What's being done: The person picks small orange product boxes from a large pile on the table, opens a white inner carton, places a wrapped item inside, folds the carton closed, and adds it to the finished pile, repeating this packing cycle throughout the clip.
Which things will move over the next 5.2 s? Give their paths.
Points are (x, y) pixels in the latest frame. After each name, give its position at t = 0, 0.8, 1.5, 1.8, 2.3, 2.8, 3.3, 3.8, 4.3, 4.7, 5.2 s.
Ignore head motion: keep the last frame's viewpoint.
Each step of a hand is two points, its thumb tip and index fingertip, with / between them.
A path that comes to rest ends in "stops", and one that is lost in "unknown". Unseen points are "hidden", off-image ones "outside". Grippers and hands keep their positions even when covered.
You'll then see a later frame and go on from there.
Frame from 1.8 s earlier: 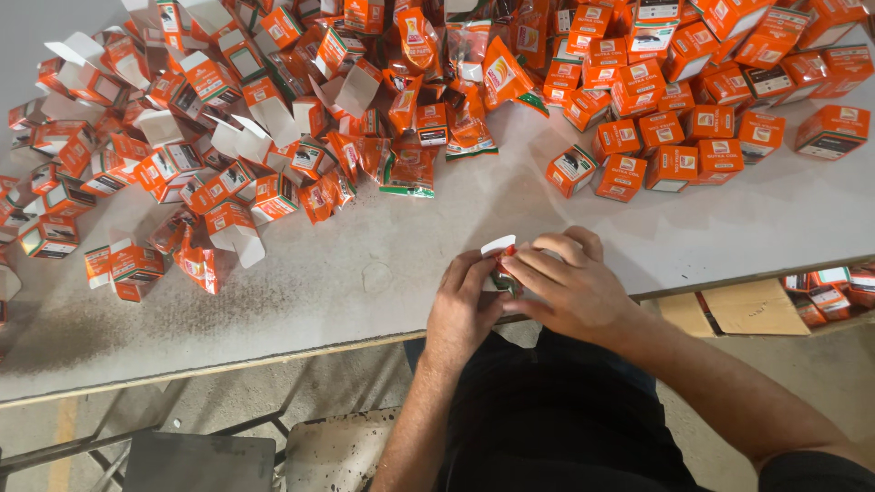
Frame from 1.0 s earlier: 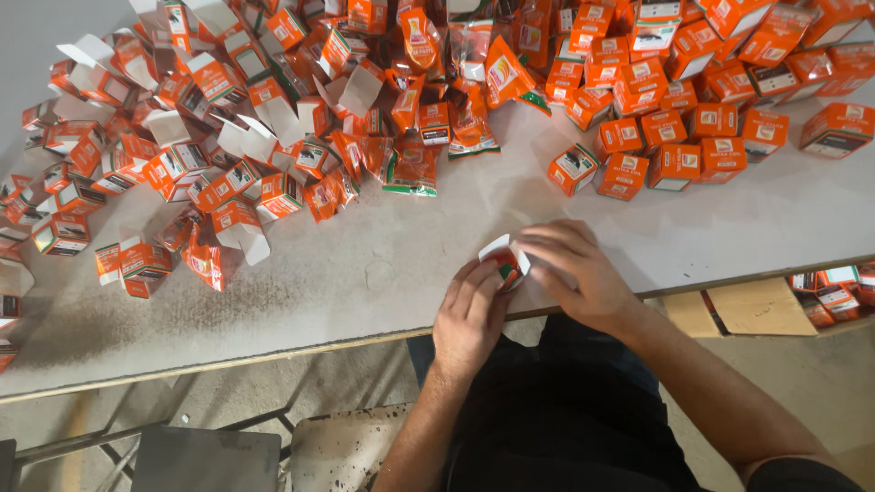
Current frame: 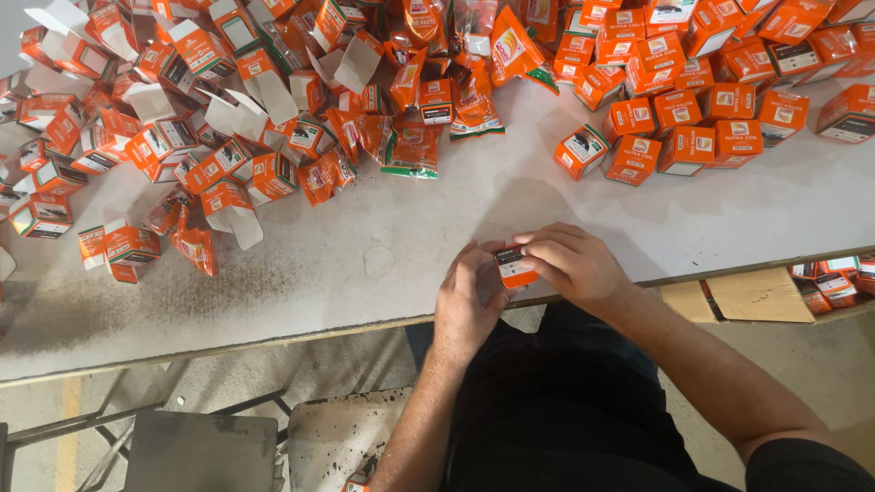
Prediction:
small orange product box: (515, 267) (497, 265) (588, 179) stops
small orange product box: hidden hidden hidden (305, 85) (487, 260) (488, 248) (505, 247) (500, 248) (500, 250) (501, 246) (504, 241)
orange and green plastic packet: (413, 150) (413, 150) (409, 151) (465, 204) (551, 251) (550, 260) (550, 269) (579, 245) (503, 259) (503, 256) hidden
left hand: (511, 286)/(487, 256) (510, 284)/(501, 267) (378, 76)/(371, 52) (361, 87)/(363, 76) (468, 294)/(489, 269) (507, 279)/(482, 260) (519, 274)/(507, 220) (514, 272)/(494, 222) (516, 273)/(495, 239) (517, 271)/(493, 232) (503, 280)/(503, 251)
right hand: (522, 269)/(520, 245) (520, 289)/(508, 264) (409, 181)/(407, 146) (474, 241)/(446, 214) (527, 248)/(530, 233) (511, 243)/(516, 231) (522, 232)/(532, 249) (562, 265)/(570, 221) (522, 271)/(502, 258) (513, 255)/(504, 237) (510, 275)/(505, 238)

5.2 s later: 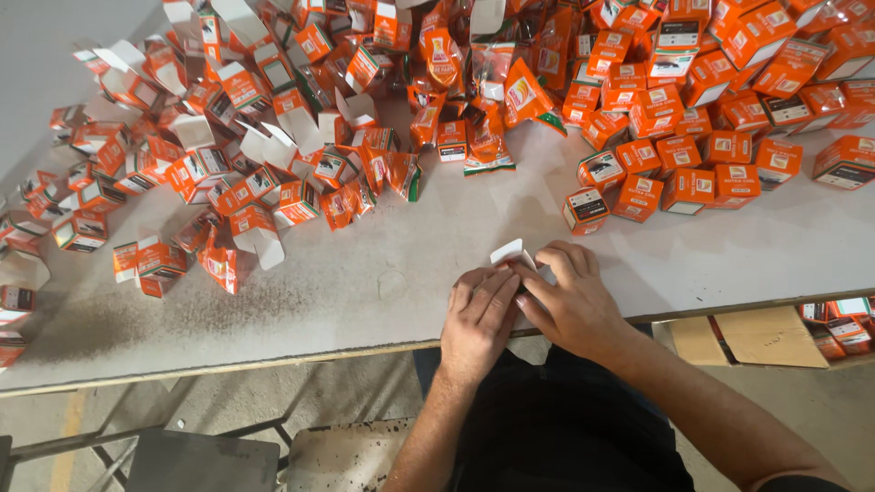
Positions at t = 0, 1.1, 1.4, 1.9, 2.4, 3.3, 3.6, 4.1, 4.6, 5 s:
small orange product box: (514, 269) (525, 295) (524, 291) (592, 200) stops
small orange product box: (453, 141) (453, 141) (453, 141) (453, 141) (452, 141) (491, 289) (498, 276) (511, 293) (512, 277) (516, 279)
orange and green plastic packet: (487, 146) (487, 146) (487, 146) (487, 146) (485, 159) (541, 292) (537, 272) (533, 272) (530, 273) (535, 284)
left hand: (513, 306)/(513, 278) (527, 315)/(504, 294) (525, 319)/(524, 303) (439, 166)/(430, 135) (454, 154)/(449, 134) (517, 317)/(509, 297) (523, 326)/(530, 302) (522, 328)/(501, 301) (523, 298)/(504, 261) (518, 304)/(516, 270)
right hand: (519, 301)/(515, 266) (530, 310)/(525, 286) (534, 317)/(529, 295) (573, 233)/(576, 204) (450, 217)/(468, 170) (517, 295)/(527, 277) (516, 272)/(518, 259) (530, 273)/(539, 271) (539, 293)/(538, 250) (538, 318)/(518, 282)

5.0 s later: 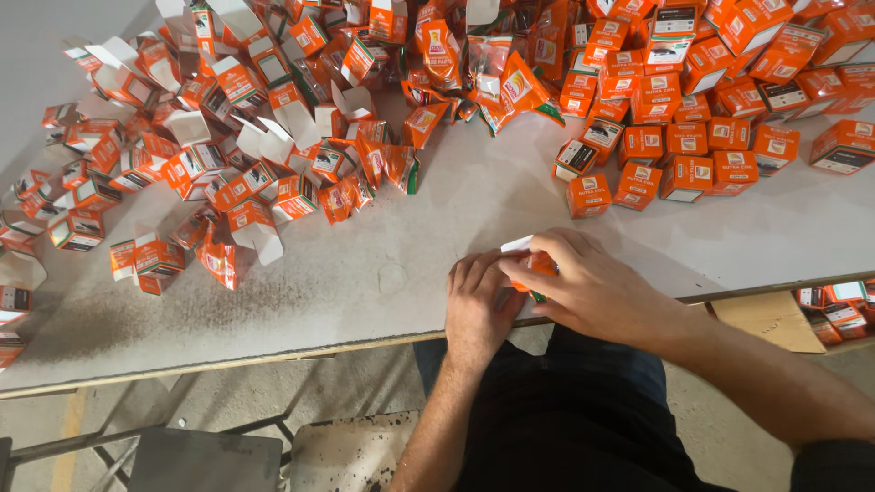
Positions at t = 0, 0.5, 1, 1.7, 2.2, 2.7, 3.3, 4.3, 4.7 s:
small orange product box: (517, 268) (519, 264) (516, 266) (524, 260) (523, 275) (525, 281) (605, 218) (614, 193) (614, 193)
small orange product box: (354, 107) (354, 107) (354, 107) (354, 107) (354, 107) (354, 107) (354, 107) (351, 99) (512, 243)
orange and green plastic packet: (536, 272) (525, 272) (517, 270) (529, 264) hidden hidden hidden hidden hidden
left hand: (519, 294)/(516, 259) (528, 287)/(515, 252) (525, 292)/(498, 255) (520, 290)/(521, 265) (528, 299)/(508, 283) (530, 298)/(508, 271) (464, 230)/(458, 204) (383, 110)/(360, 87) (491, 269)/(519, 249)
right hand: (539, 306)/(519, 271) (533, 271)/(525, 255) (524, 266)/(513, 254) (546, 288)/(538, 250) (539, 285)/(532, 238) (534, 295)/(524, 269) (606, 247)/(602, 224) (524, 271)/(505, 249) (540, 246)/(545, 212)

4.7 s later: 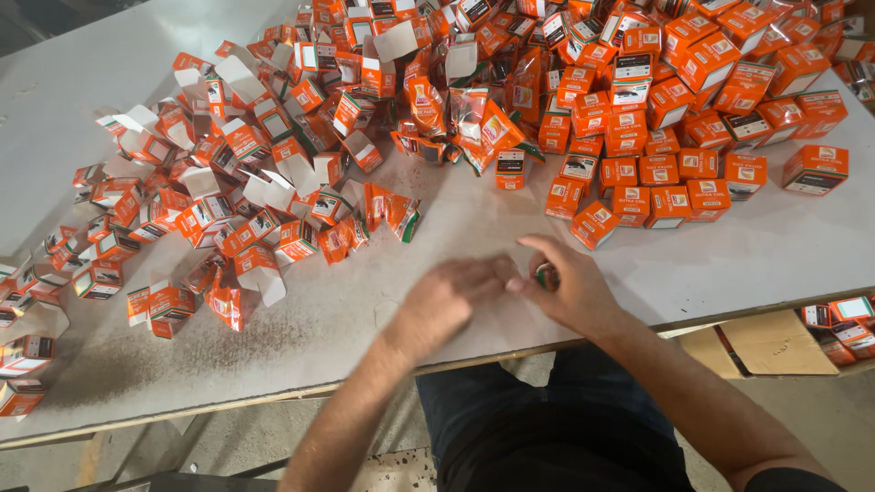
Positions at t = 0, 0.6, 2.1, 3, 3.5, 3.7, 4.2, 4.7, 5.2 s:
small orange product box: (489, 279) (497, 291) (494, 293) (495, 286) (501, 295) (499, 300) (506, 297) (658, 242) (655, 236)
orange and green plastic packet: (545, 275) (524, 269) (496, 297) (492, 292) hidden hidden hidden hidden hidden
orange and green plastic packet: (399, 216) (399, 216) (399, 216) (399, 216) (399, 216) (399, 216) (399, 216) (399, 216) (419, 226)
left hand: (474, 303)/(498, 284) (474, 327)/(482, 301) (504, 312)/(484, 283) (489, 318)/(485, 298) (499, 319)/(484, 314) (491, 321)/(474, 301) (491, 331)/(486, 318) (170, 170)/(137, 162) (215, 143)/(222, 136)
right hand: (522, 280)/(523, 247) (506, 275)/(507, 261) (528, 311)/(497, 290) (512, 302)/(508, 267) (503, 306)/(500, 271) (509, 325)/(490, 293) (515, 321)/(498, 304) (613, 251)/(614, 228) (306, 214)/(302, 165)

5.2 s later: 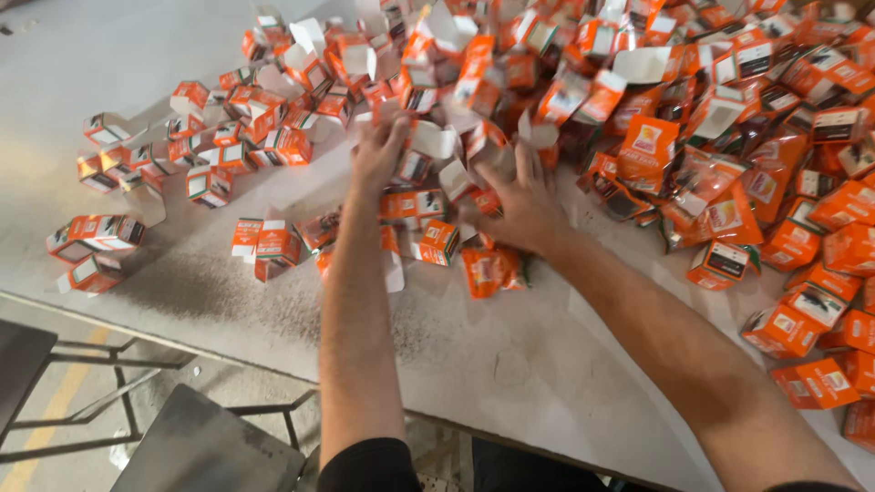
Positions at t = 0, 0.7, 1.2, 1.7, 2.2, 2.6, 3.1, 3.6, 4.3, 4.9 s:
small orange product box: (483, 220) (483, 220) (613, 307) (627, 375) (683, 433) (686, 438) (692, 433) (696, 449) (701, 442) (723, 450)
orange and green plastic packet: (581, 282) (622, 322) (698, 399) (715, 445) (725, 443) (708, 426) (726, 421) (684, 452) (673, 431) (679, 427)
left hand: (411, 109)/(411, 102) (475, 180)/(444, 160) (610, 341)/(632, 321) (666, 420)/(676, 384) (638, 472)/(684, 452) (703, 487)/(693, 455) (674, 471)/(691, 413) (670, 477)/(701, 420) (681, 471)/(679, 436) (670, 476)/(707, 458)
right hand: (464, 220)/(482, 166) (619, 346)/(650, 292) (723, 438)/(724, 403) (709, 442)/(716, 437) (739, 450)/(737, 422) (724, 432)/(728, 407) (729, 472)/(778, 409) outside/(722, 449) (706, 474)/(712, 436) (726, 484)/(730, 447)

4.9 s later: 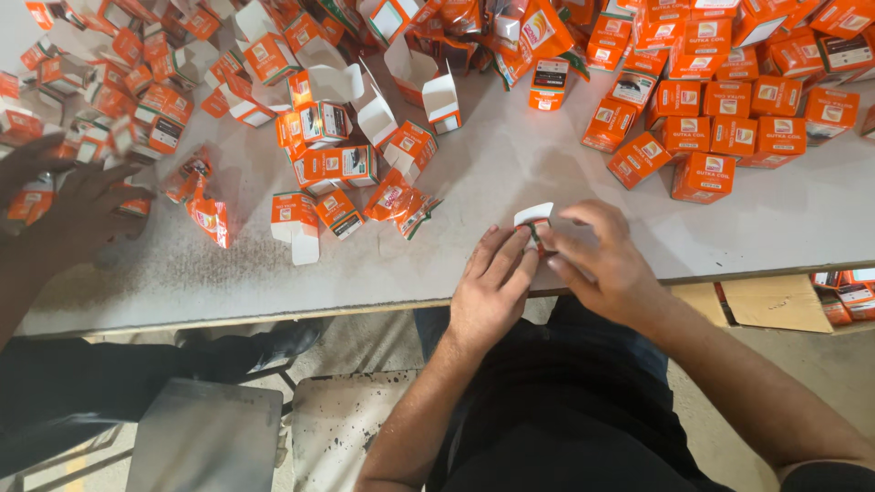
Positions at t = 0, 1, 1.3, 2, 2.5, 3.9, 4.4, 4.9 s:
small orange product box: (536, 232) (552, 251) (550, 245) (577, 229) (767, 95) stops
small orange product box: hidden hidden hidden hidden hidden (546, 257) (537, 238) (526, 233)
orange and green plastic packet: (401, 204) (401, 204) (401, 204) (401, 204) (503, 212) (581, 243) (586, 244) (546, 223)
left hand: (522, 274)/(536, 246) (544, 274)/(531, 238) (543, 275)/(537, 257) (492, 277)/(498, 248) (491, 249)/(492, 226) (533, 283)/(524, 249) (544, 261)/(529, 224) (535, 267)/(532, 213)
right hand: (556, 260)/(548, 230) (550, 271)/(546, 244) (554, 280)/(552, 253) (591, 248)/(581, 234) (501, 263)/(508, 196) (562, 240)/(567, 214) (569, 259)/(594, 219) (567, 270)/(550, 250)

